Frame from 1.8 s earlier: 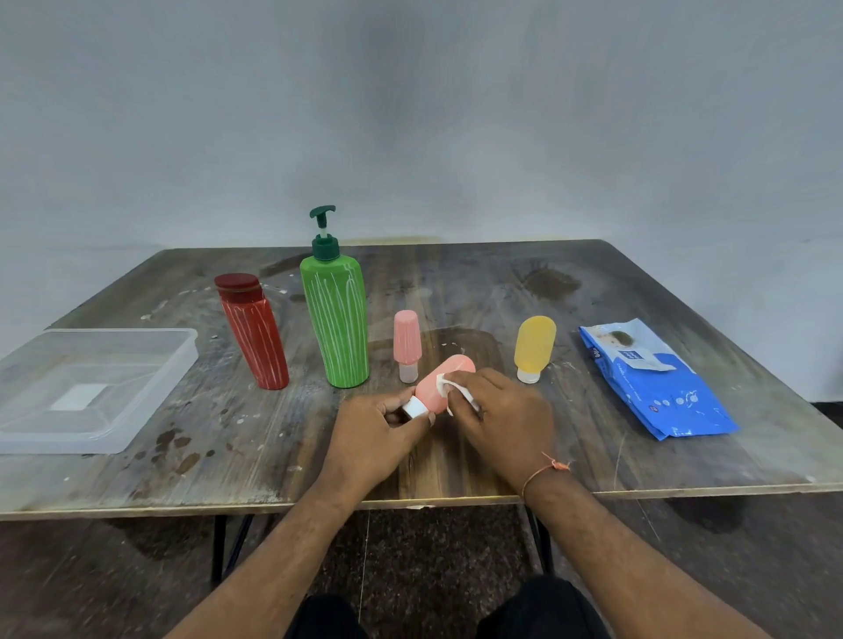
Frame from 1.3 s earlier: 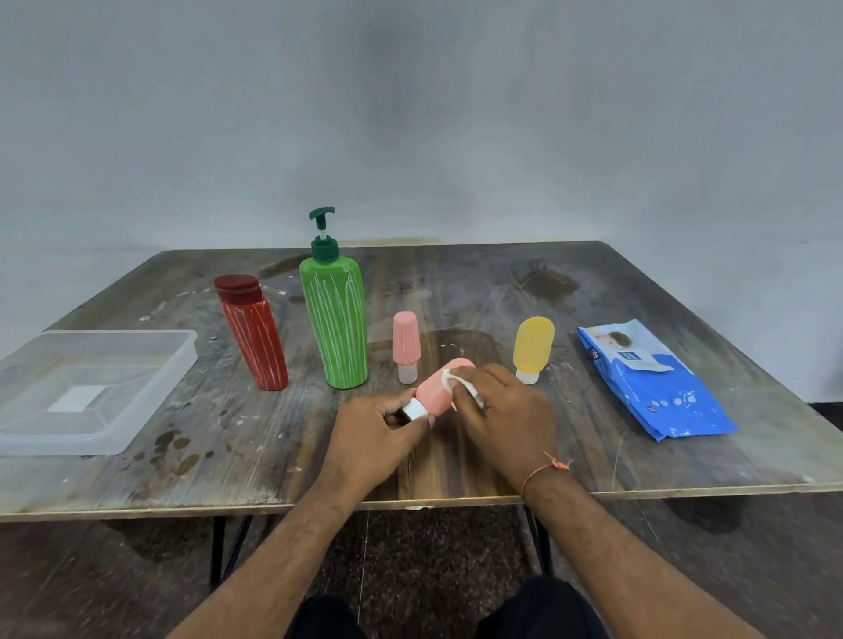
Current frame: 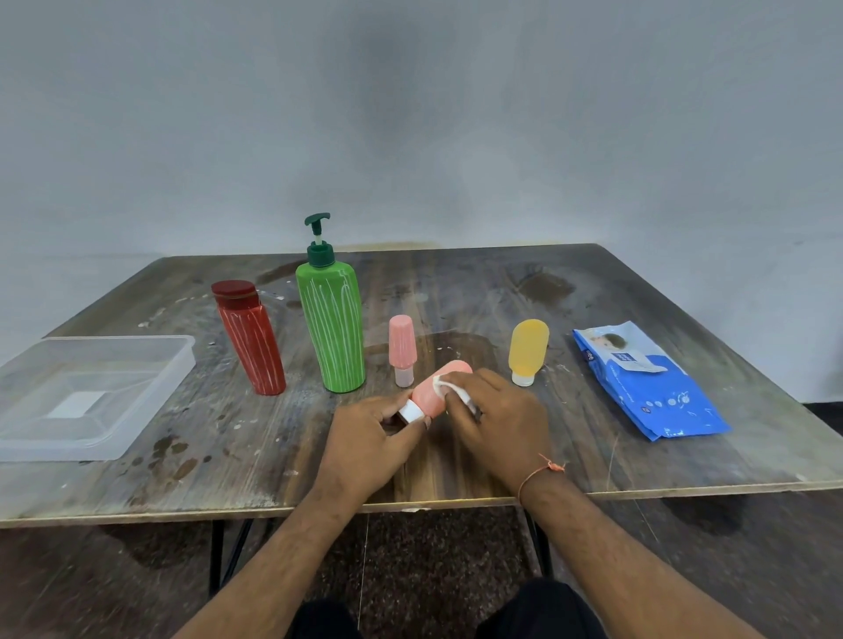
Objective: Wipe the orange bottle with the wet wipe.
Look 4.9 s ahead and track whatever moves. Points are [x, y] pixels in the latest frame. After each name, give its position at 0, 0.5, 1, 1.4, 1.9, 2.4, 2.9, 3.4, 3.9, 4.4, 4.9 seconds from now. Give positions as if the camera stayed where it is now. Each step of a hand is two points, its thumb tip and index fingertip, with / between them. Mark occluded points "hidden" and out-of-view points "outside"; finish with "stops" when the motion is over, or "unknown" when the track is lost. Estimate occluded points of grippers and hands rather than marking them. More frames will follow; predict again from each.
orange squeeze bottle: [436, 391] [430, 379] [426, 376] [427, 379] [431, 382] [436, 386] [437, 397] [440, 399] [444, 391] [438, 386] [431, 380]
white wet wipe: [452, 391] [456, 385] [457, 383] [461, 383] [453, 393] [448, 406] [470, 385] [474, 383] [442, 409] [437, 413] [439, 407]
right hand: [453, 392]/[448, 373] [458, 386]/[455, 367] [460, 387]/[458, 365] [464, 385]/[459, 367] [453, 391]/[448, 376] [443, 403]/[435, 388] [467, 384]/[460, 368] [472, 377]/[466, 364] [439, 405]/[431, 387] [433, 414]/[421, 395] [440, 408]/[426, 386]

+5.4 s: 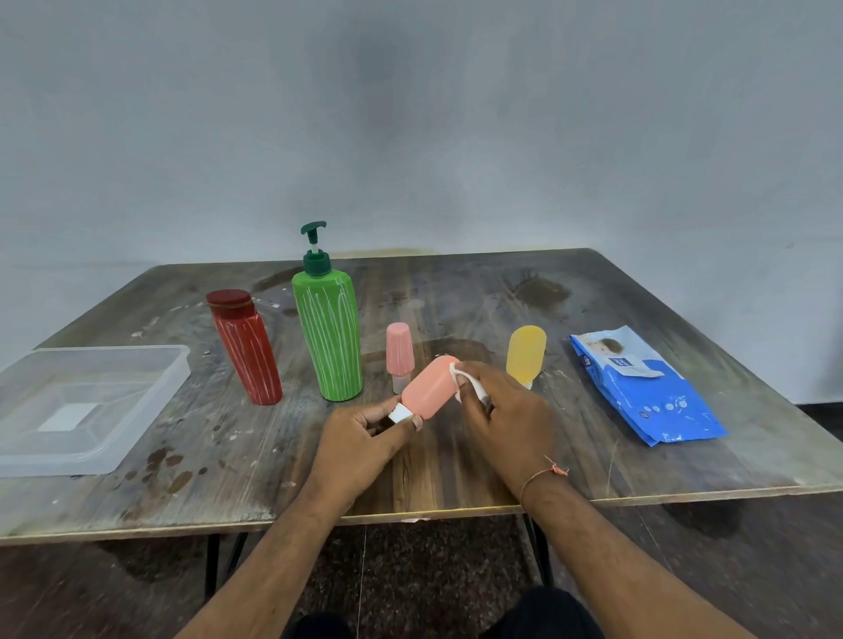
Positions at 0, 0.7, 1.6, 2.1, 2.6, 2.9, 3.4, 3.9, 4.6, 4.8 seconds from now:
orange squeeze bottle: [428, 387] [427, 386] [424, 380] [422, 379] [426, 387] [429, 382] [423, 384] [475, 362] [483, 361] [484, 361]
white wet wipe: [468, 382] [464, 385] [450, 416] [446, 418] [447, 420] [451, 414] [453, 422] [537, 438] stops
left hand: [414, 422]/[408, 391] [413, 420]/[408, 391] [422, 420]/[405, 393] [416, 416]/[405, 390] [425, 428]/[408, 393] [414, 418]/[413, 387] [443, 422]/[428, 389] [488, 399]/[468, 366] stops
right hand: [468, 386]/[463, 363] [462, 392]/[456, 367] [438, 407]/[430, 394] [435, 409]/[426, 393] [434, 407]/[426, 395] [442, 399]/[436, 391] [442, 409]/[435, 403] [524, 419]/[517, 412] stops

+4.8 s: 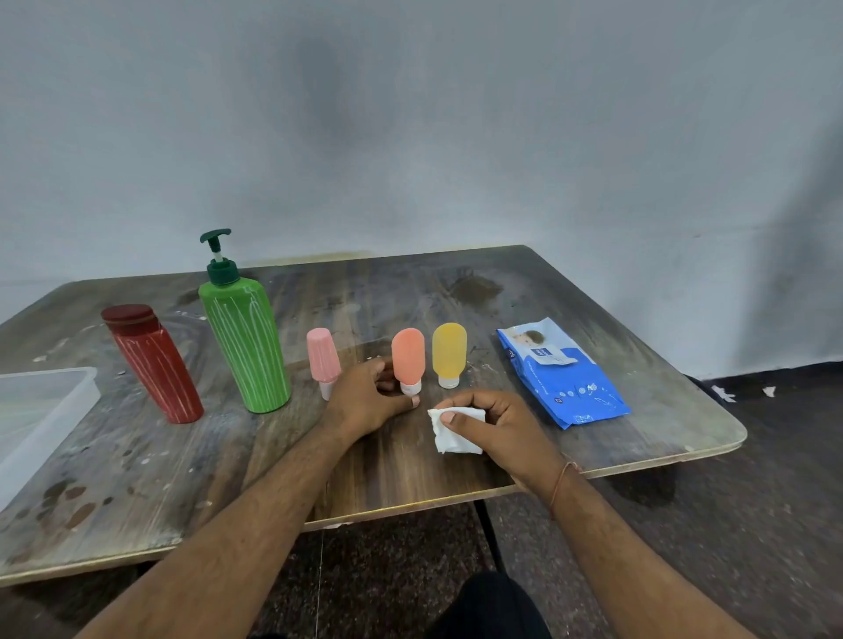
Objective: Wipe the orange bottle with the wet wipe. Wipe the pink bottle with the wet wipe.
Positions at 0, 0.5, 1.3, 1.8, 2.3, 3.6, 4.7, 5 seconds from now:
pink bottle: [324, 362] [324, 362] [325, 367] [332, 391] [335, 393] [344, 396] stops
white wet wipe: [456, 430] [454, 430] [392, 425] [364, 412] [358, 422] [350, 411] stops
left hand: [418, 401]/[402, 365] [347, 407]/[330, 399] [341, 401]/[329, 380] [339, 433]/[337, 416] [340, 434]/[341, 418] [345, 432]/[339, 419] [346, 432]/[341, 420] [345, 426]/[340, 420]
right hand: [445, 413]/[438, 407] [442, 414]/[436, 408] [386, 411]/[379, 407] [354, 409]/[351, 399] [347, 420]/[345, 410] [349, 413]/[342, 397] stops

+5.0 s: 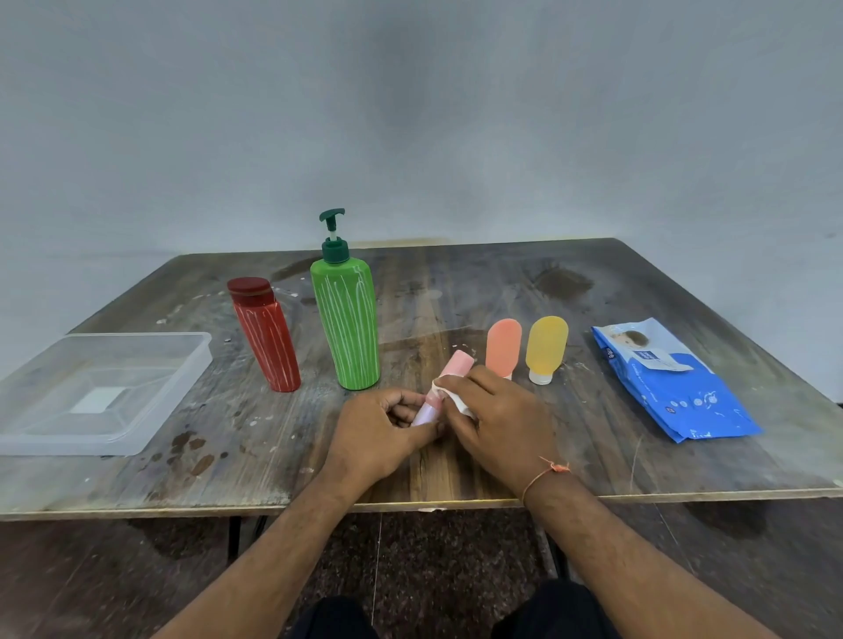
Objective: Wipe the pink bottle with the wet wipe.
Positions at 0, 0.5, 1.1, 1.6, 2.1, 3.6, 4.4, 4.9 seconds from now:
white wet wipe: [450, 395] [451, 409] [452, 386] [466, 398] [468, 383] [475, 382] [482, 373] [479, 370]
left hand: [441, 412]/[436, 406] [437, 418]/[439, 404] [432, 419]/[438, 408] [437, 424]/[440, 402] [441, 429]/[440, 404] [439, 423]/[437, 405] [439, 432]/[437, 410] [441, 433]/[436, 411]
right hand: [449, 395]/[442, 379] [445, 407]/[437, 393] [458, 393]/[447, 377] [463, 393]/[455, 381] [471, 382]/[462, 369] [473, 381]/[476, 361] [481, 373]/[478, 362] [478, 375]/[476, 359]

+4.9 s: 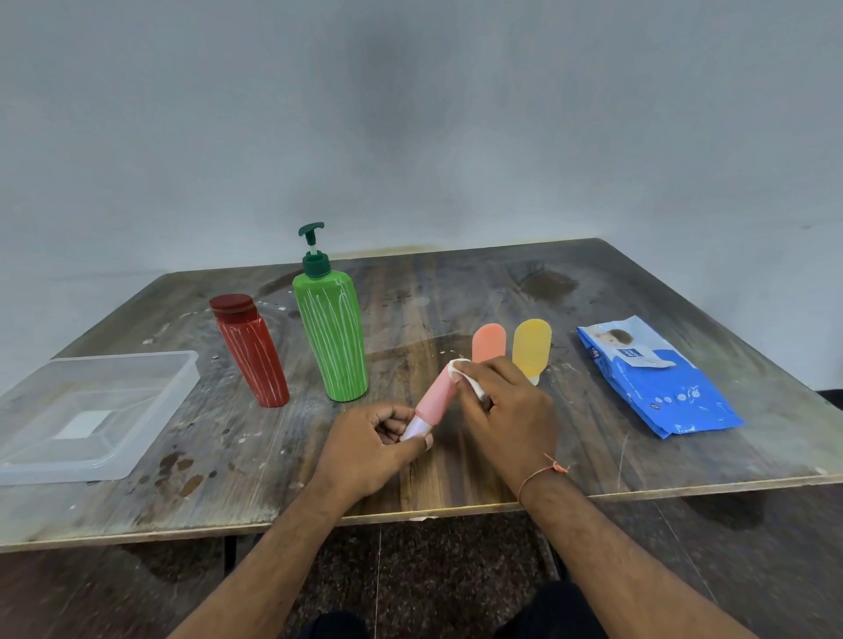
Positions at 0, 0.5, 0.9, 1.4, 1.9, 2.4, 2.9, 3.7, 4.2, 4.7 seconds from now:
pink bottle: [433, 401] [435, 396] [432, 393] [426, 386] [411, 370] [423, 382] [428, 382] [429, 384] [430, 385] [431, 391]
white wet wipe: [465, 375] [441, 401] [447, 389] [437, 394] [450, 392] [446, 396] [449, 387] [446, 411] [449, 406] [433, 405]
left hand: [429, 440]/[424, 418] [429, 432]/[425, 419] [427, 435]/[424, 417] [421, 426]/[425, 413] [388, 396]/[405, 379] [384, 392]/[403, 395] [422, 416]/[429, 420] [415, 410]/[427, 418] [418, 410]/[429, 408] [420, 419]/[421, 391]
right hand: [464, 380]/[462, 365] [437, 404]/[426, 390] [449, 396]/[437, 379] [441, 405]/[425, 392] [450, 391]/[442, 372] [446, 393]/[438, 373] [451, 391]/[445, 375] [436, 408]/[433, 399] [443, 401]/[439, 392] [435, 407]/[428, 393]

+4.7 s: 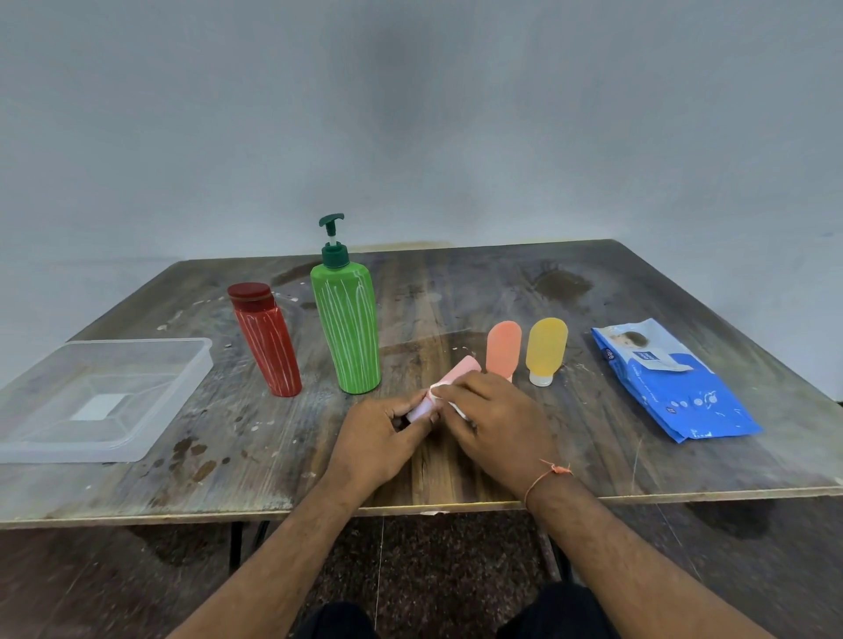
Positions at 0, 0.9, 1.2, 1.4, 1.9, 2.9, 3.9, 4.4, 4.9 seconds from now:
white wet wipe: [447, 401] [459, 402] [461, 404] [463, 387] [455, 393] [473, 379] [472, 379] [443, 386] [439, 391]
left hand: [433, 414]/[435, 386] [428, 408]/[433, 385] [429, 414]/[435, 387] [428, 411]/[434, 386] [427, 409]/[438, 392] [417, 399]/[436, 390] [421, 410]/[416, 377] [417, 407]/[411, 374] [421, 401]/[428, 381]
right hand: [449, 402]/[442, 388] [454, 395]/[450, 388] [458, 396]/[453, 388] [468, 386]/[463, 372] [459, 394]/[451, 382] [474, 380]/[475, 364] [470, 382]/[465, 366] [454, 397]/[443, 381] [450, 396]/[438, 385]

